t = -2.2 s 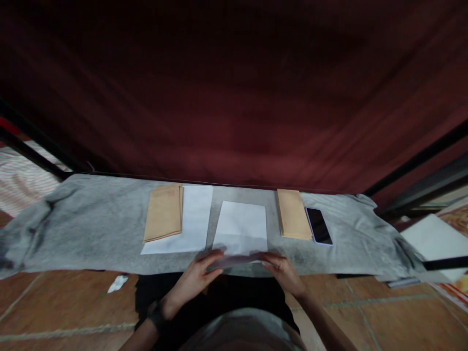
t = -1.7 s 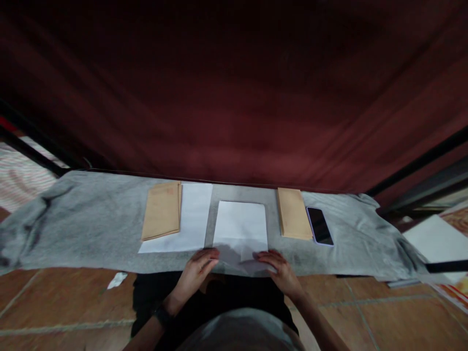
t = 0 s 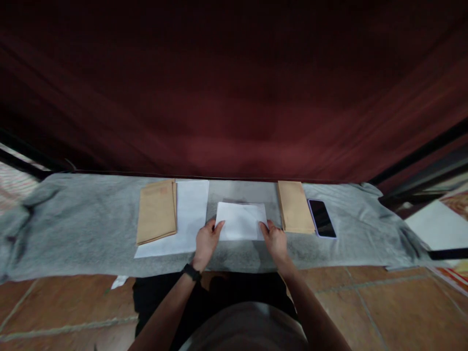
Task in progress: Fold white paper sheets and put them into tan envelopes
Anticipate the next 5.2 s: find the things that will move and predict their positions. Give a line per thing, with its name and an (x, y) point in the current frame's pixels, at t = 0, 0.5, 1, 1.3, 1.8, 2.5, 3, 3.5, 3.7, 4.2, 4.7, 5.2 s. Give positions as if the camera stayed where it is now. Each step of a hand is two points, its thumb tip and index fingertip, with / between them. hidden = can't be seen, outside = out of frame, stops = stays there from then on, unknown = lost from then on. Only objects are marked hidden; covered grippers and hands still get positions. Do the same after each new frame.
left hand: (222, 223)/(220, 229) (223, 222)/(218, 223) (224, 220)/(219, 221) (223, 220)/(218, 220) (245, 227)/(243, 214) (238, 228)/(242, 213) (244, 223)/(243, 210) (235, 217)/(230, 205) (238, 227)/(236, 213) (240, 230)/(239, 216) stops
right hand: (261, 225)/(264, 226) (263, 224)/(265, 225) (247, 227)/(248, 213) (243, 230)/(248, 215) (248, 229)/(249, 215) (241, 218)/(243, 208) (253, 222)/(260, 209) stops

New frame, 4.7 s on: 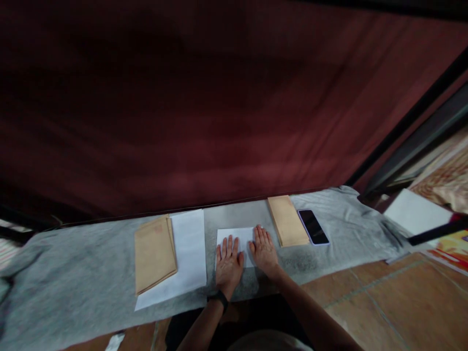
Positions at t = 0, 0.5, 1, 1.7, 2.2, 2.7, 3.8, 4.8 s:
left hand: (239, 255)/(237, 240) (239, 254)/(238, 239) (242, 255)/(239, 240) (240, 254)/(238, 240) (226, 250)/(217, 237) unknown
right hand: (252, 243)/(255, 229) (252, 243)/(255, 229) (246, 244)/(248, 230) (251, 245)/(255, 232) (253, 246)/(258, 232) (253, 250)/(256, 234) (267, 254)/(267, 244) (247, 255)/(241, 242)

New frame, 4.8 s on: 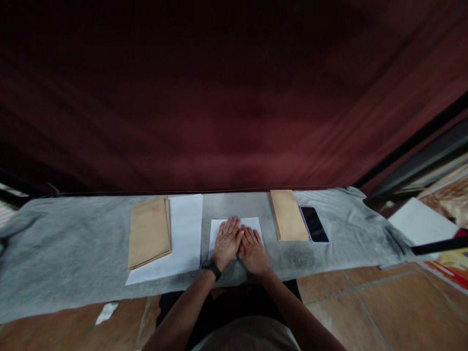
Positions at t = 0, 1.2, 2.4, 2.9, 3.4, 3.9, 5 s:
left hand: (240, 234)/(241, 222) (244, 280)/(243, 254) (242, 276)/(243, 252) (243, 278)/(243, 253) (244, 281)/(241, 255) (243, 276)/(241, 254) (227, 232)/(221, 219)
right hand: (243, 245)/(238, 231) (244, 241)/(241, 229) (263, 256)/(260, 241) (264, 256)/(260, 242) (239, 253)/(232, 242) (237, 244)/(232, 234) (257, 223)/(260, 217)

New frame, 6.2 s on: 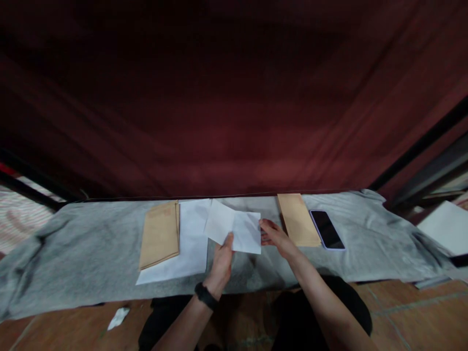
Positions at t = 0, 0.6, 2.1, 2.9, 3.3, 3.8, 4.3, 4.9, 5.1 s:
white paper sheet: (234, 229) (242, 241) stops
right hand: (261, 221)/(260, 220) (270, 241)/(267, 224) (254, 235)/(255, 223) (251, 234)/(255, 222) (245, 248)/(246, 233) (253, 244)/(255, 228) (267, 237)/(269, 227) (266, 247)/(261, 245) (266, 247)/(262, 246)

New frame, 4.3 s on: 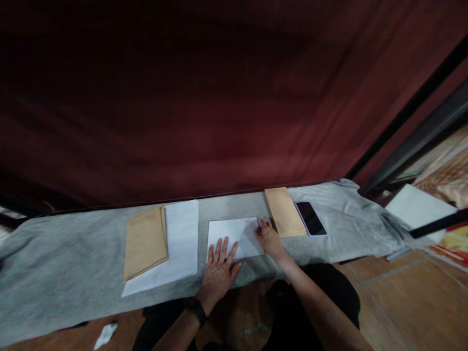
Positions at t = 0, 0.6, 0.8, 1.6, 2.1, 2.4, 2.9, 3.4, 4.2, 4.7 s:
left hand: (238, 264)/(237, 245) (245, 251)/(243, 235) (242, 242)/(239, 228) (246, 273)/(246, 253) (239, 257)/(238, 242) (235, 253)/(230, 237) (232, 254)/(229, 238) (233, 254)/(229, 239) (230, 255)/(229, 239) (239, 243)/(239, 229)
right hand: (256, 232)/(258, 222) (256, 241)/(252, 240) (256, 242)/(252, 241) (256, 236)/(256, 236) (260, 228)/(260, 222) (237, 241)/(236, 229) (236, 244)/(235, 231) (243, 243)/(244, 229) (246, 235)/(249, 222) (248, 235)/(251, 222)

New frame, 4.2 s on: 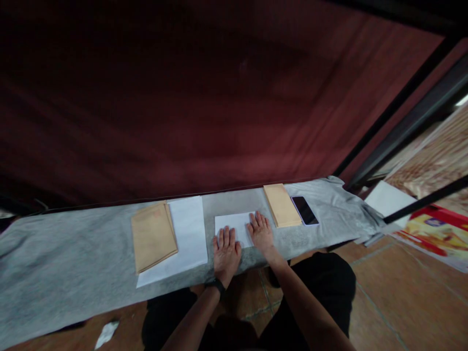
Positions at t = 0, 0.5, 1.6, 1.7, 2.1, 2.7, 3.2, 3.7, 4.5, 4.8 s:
white paper sheet: (236, 231) (237, 231) (238, 229) (239, 229) (241, 230) (244, 238) (249, 234) (247, 234) (246, 228) (234, 216)
left hand: (236, 244)/(233, 230) (243, 233)/(243, 221) (242, 230)/(239, 218) (239, 233)/(236, 221) (236, 250)/(240, 234) (230, 257)/(244, 247) (226, 253)/(244, 242) (226, 262)/(243, 248) (232, 251)/(237, 243) (230, 228)/(230, 228)
right hand: (249, 226)/(251, 215) (251, 226)/(253, 215) (260, 230)/(259, 232) (259, 229)/(260, 232) (258, 234)/(257, 237) (251, 252)/(247, 247) (262, 244)/(262, 242) (258, 239)/(254, 232) (265, 224)/(262, 220) (271, 227)/(266, 226)

